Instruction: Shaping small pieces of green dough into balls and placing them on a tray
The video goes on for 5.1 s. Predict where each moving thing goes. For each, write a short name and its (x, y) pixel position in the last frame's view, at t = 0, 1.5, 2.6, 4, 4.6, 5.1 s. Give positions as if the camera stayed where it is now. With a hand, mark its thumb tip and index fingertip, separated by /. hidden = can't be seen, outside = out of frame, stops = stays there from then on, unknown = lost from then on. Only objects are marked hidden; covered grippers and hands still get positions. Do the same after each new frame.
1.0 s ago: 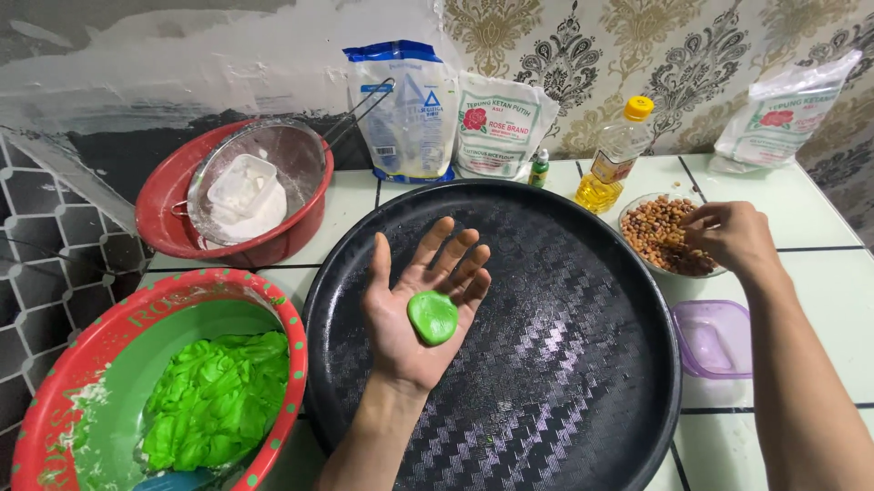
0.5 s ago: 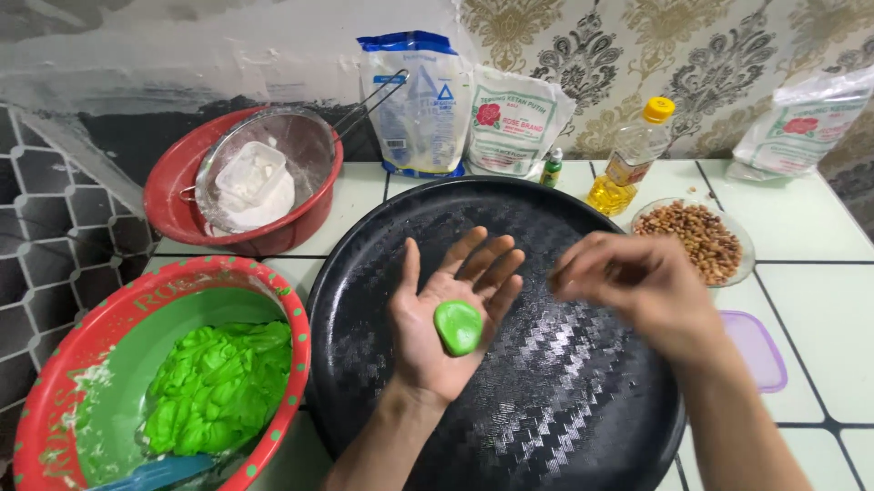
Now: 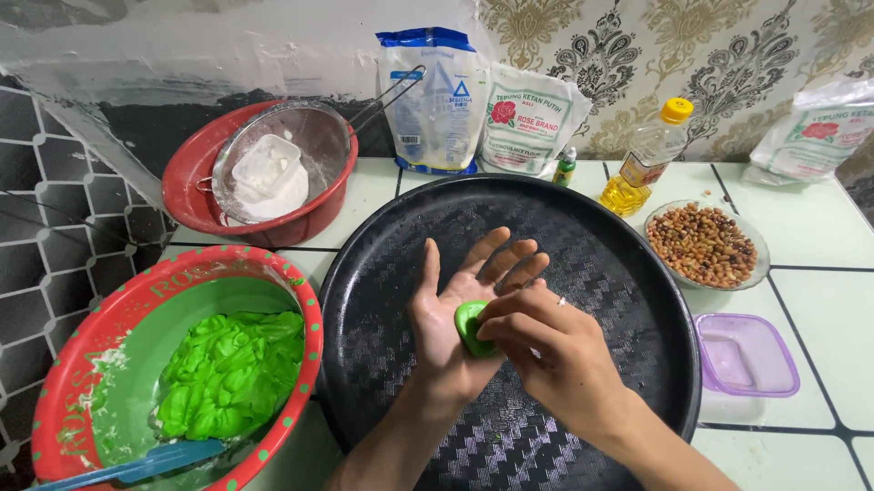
small piece of green dough: (474, 329) (473, 325) (531, 273) (524, 268) (525, 273) (533, 278)
left hand: (426, 242)/(503, 235) (387, 260)/(456, 234) (535, 298)/(529, 245) (532, 286)/(520, 256) (533, 289)/(520, 253) (528, 285)/(514, 245)
right hand: (495, 327)/(480, 337) (486, 338)/(492, 289) (550, 280)/(548, 249) (564, 279)/(546, 257) (541, 293)/(535, 259) (538, 297)/(536, 255)

